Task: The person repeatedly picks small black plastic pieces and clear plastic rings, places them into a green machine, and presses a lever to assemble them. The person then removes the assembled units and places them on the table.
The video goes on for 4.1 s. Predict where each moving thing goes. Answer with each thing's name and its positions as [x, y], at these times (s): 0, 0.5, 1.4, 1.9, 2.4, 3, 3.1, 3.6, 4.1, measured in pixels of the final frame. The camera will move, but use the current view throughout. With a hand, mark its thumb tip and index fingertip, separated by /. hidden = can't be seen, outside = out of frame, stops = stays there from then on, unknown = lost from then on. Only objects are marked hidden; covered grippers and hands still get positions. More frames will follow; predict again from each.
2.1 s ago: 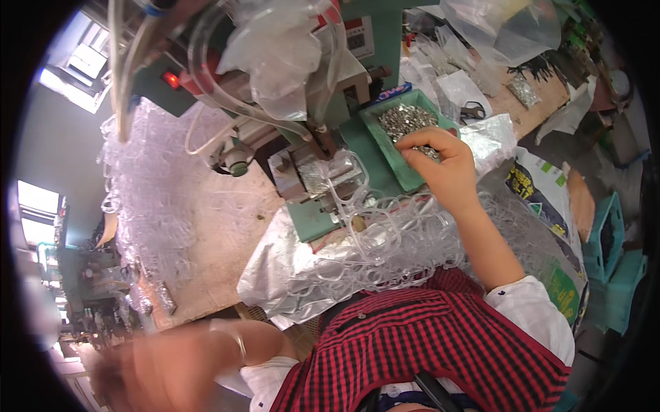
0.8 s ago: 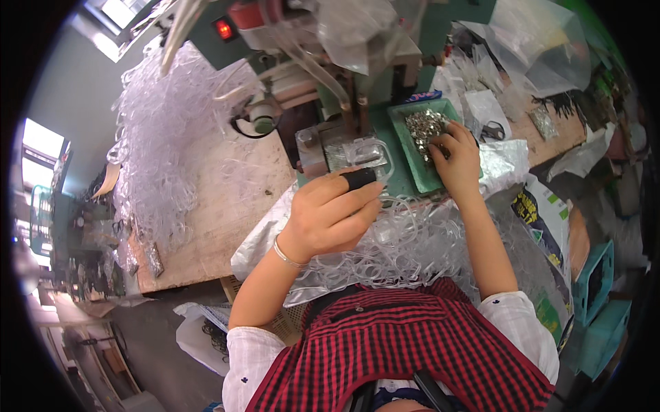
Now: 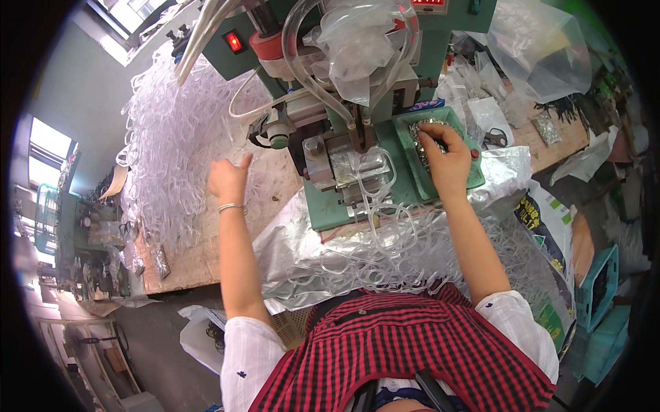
clear plastic eyeglass frame: hidden [239, 179] [383, 207] [377, 190] [382, 201] [382, 201] [382, 201] hidden hidden
clear plastic eyeglass frame: hidden hidden hidden hidden hidden [242, 171] [250, 182] [237, 282] [384, 201]
left hand: [250, 161]/[229, 171] [240, 174]/[242, 175] [364, 220]/[367, 218] [372, 230]/[375, 220] [246, 187]/[246, 180] [238, 175]/[240, 179] [252, 183]/[253, 186] [220, 275]/[246, 238] [370, 184]/[392, 192]
right hand: [424, 136]/[424, 129] [435, 169]/[433, 160] [429, 155]/[429, 142] [427, 140]/[425, 133] [431, 150]/[430, 142] [396, 151]/[396, 129] [374, 145]/[378, 114] [366, 160]/[375, 114] [435, 149]/[436, 143]

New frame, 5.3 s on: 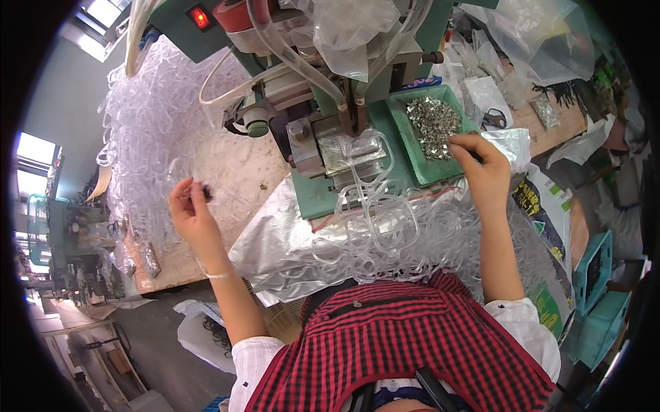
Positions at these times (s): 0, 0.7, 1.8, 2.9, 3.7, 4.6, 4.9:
clear plastic eyeglass frame: [196, 180] [210, 114] [377, 189] [377, 189] hidden hidden hidden
clear plastic eyeglass frame: hidden hidden hidden [225, 177] [373, 185] stops
left hand: [195, 185]/[194, 182] [191, 131]/[184, 126] [175, 264]/[170, 253] [217, 172]/[216, 171] [359, 176]/[384, 182] [255, 180]/[257, 164] [222, 180]/[220, 174]
right hand: [456, 149]/[454, 141] [349, 131]/[352, 91] [441, 127]/[440, 123] [371, 123]/[380, 100] [435, 136]/[439, 126] [430, 124]/[427, 116] [460, 161]/[460, 152]

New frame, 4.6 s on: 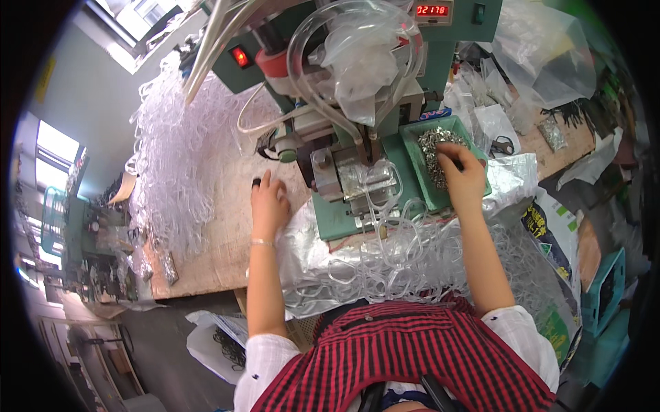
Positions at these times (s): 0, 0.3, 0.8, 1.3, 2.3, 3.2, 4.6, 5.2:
clear plastic eyeglass frame: hidden [247, 184] [268, 190] [288, 168] [393, 216] [393, 216] hidden hidden
clear plastic eyeglass frame: hidden hidden hidden hidden hidden [275, 197] [394, 212] [394, 212]
left hand: [280, 199]/[283, 185] [250, 197]/[249, 191] [265, 195]/[263, 192] [277, 184]/[271, 172] [250, 192]/[236, 185] [273, 196]/[277, 196] [278, 208]/[268, 202] [231, 167]/[227, 174]
right hand: [446, 156]/[443, 148] [472, 191]/[472, 183] [388, 161]/[396, 132] [389, 171]/[391, 135] [469, 156]/[469, 150] [384, 158]/[391, 129] [462, 164]/[459, 158] [467, 172]/[468, 166]

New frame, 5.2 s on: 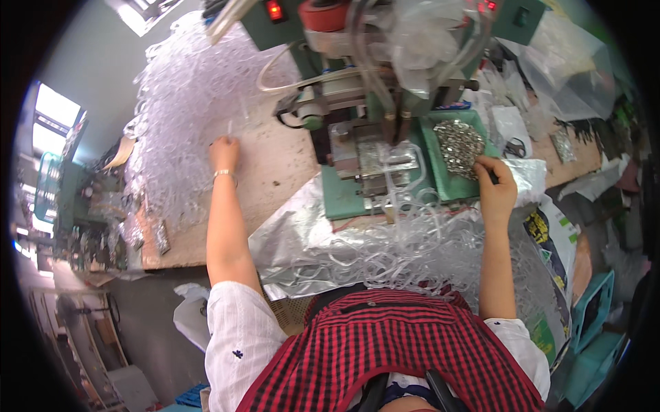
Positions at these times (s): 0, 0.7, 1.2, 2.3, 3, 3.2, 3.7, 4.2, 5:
clear plastic eyeglass frame: [231, 129] [242, 151] [407, 211] [410, 196] [410, 196] [410, 196] hidden hidden hidden
clear plastic eyeglass frame: hidden hidden hidden hidden [264, 159] [275, 147] [312, 248] [376, 254] [427, 242]
bunch of clear eyeglass frames: [412, 252] [412, 252] [412, 252] [412, 252] [412, 252] [412, 252] [412, 252] [440, 267] [496, 265]
silver foil sheet: [335, 245] [335, 245] [335, 245] [335, 245] [335, 245] [335, 245] [335, 245] [357, 238] [434, 261]
left hand: [235, 137]/[230, 144] [242, 151]/[270, 125] [382, 200]/[407, 215] [262, 122]/[257, 125] [263, 166]/[262, 168] [261, 153]/[255, 149] [314, 240]/[323, 234] [385, 265]/[385, 262] [419, 244]/[415, 238]
right hand: [479, 166]/[480, 160] [400, 143]/[409, 108] [437, 157]/[436, 135] [469, 156]/[470, 149] [412, 141]/[418, 114] [398, 141]/[407, 106] [417, 176]/[420, 133] [444, 279]/[458, 251] [444, 254]/[449, 248]

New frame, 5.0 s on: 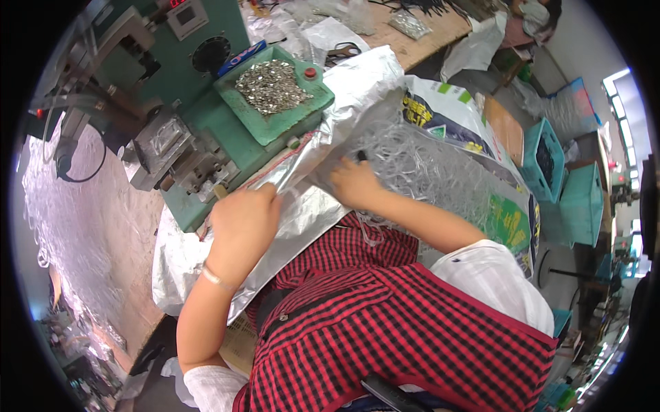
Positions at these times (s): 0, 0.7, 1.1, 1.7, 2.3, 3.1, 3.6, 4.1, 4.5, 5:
clear plastic eyeglass frame: [280, 196] [229, 227] [187, 171] [195, 168] [193, 171] [193, 171] hidden hidden hidden hidden
clear plastic eyeglass frame: hidden hidden hidden hidden hidden [115, 223] [150, 170] [173, 135] [198, 153] [198, 153]
bunch of clear eyeglass frames: [397, 170] [393, 185] hidden hidden hidden hidden hidden hidden hidden hidden
silver foil sheet: [289, 211] [231, 246] stops
left hand: [276, 203]/[271, 200] [237, 244]/[235, 240] [193, 195]/[189, 186] [204, 201]/[197, 187] [113, 224]/[109, 225] [107, 224]/[108, 218] [145, 197]/[137, 190] [190, 165]/[195, 175] [161, 196]/[151, 195] [142, 226]/[141, 227]
right hand: [339, 193]/[340, 184] [439, 168]/[435, 152] [287, 101]/[290, 92] [269, 81]/[265, 73] [256, 77]/[253, 71] [183, 130]/[180, 92] [218, 121]/[206, 96] [258, 98]/[266, 82] [270, 78]/[274, 72] [267, 63]/[275, 57]

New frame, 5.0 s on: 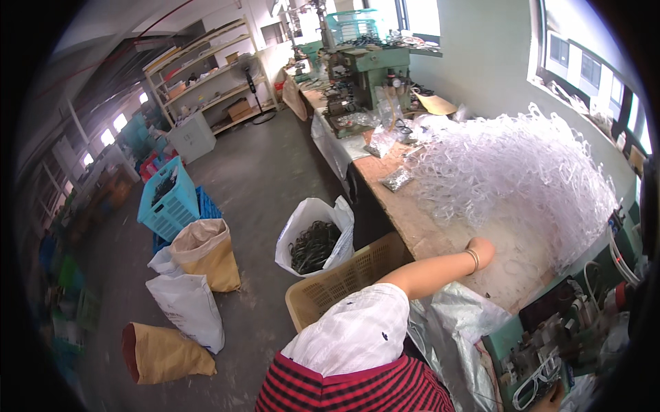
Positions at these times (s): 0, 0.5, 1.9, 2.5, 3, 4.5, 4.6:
clear plastic eyeglass frame: hidden [512, 252] [481, 395] [509, 386] [508, 393] hidden hidden
clear plastic eyeglass frame: hidden hidden hidden hidden hidden [573, 326] [558, 353]
left hand: [487, 257]/[487, 254] [513, 266]/[511, 268] [533, 387]/[533, 389] [543, 374]/[534, 380] [541, 271]/[544, 263] [574, 333]/[571, 334] [565, 349]/[560, 352]
right hand: [558, 398]/[559, 401] [554, 381]/[565, 376] outside [548, 403]/[550, 404] outside [555, 372]/[578, 360] [552, 376]/[577, 363]

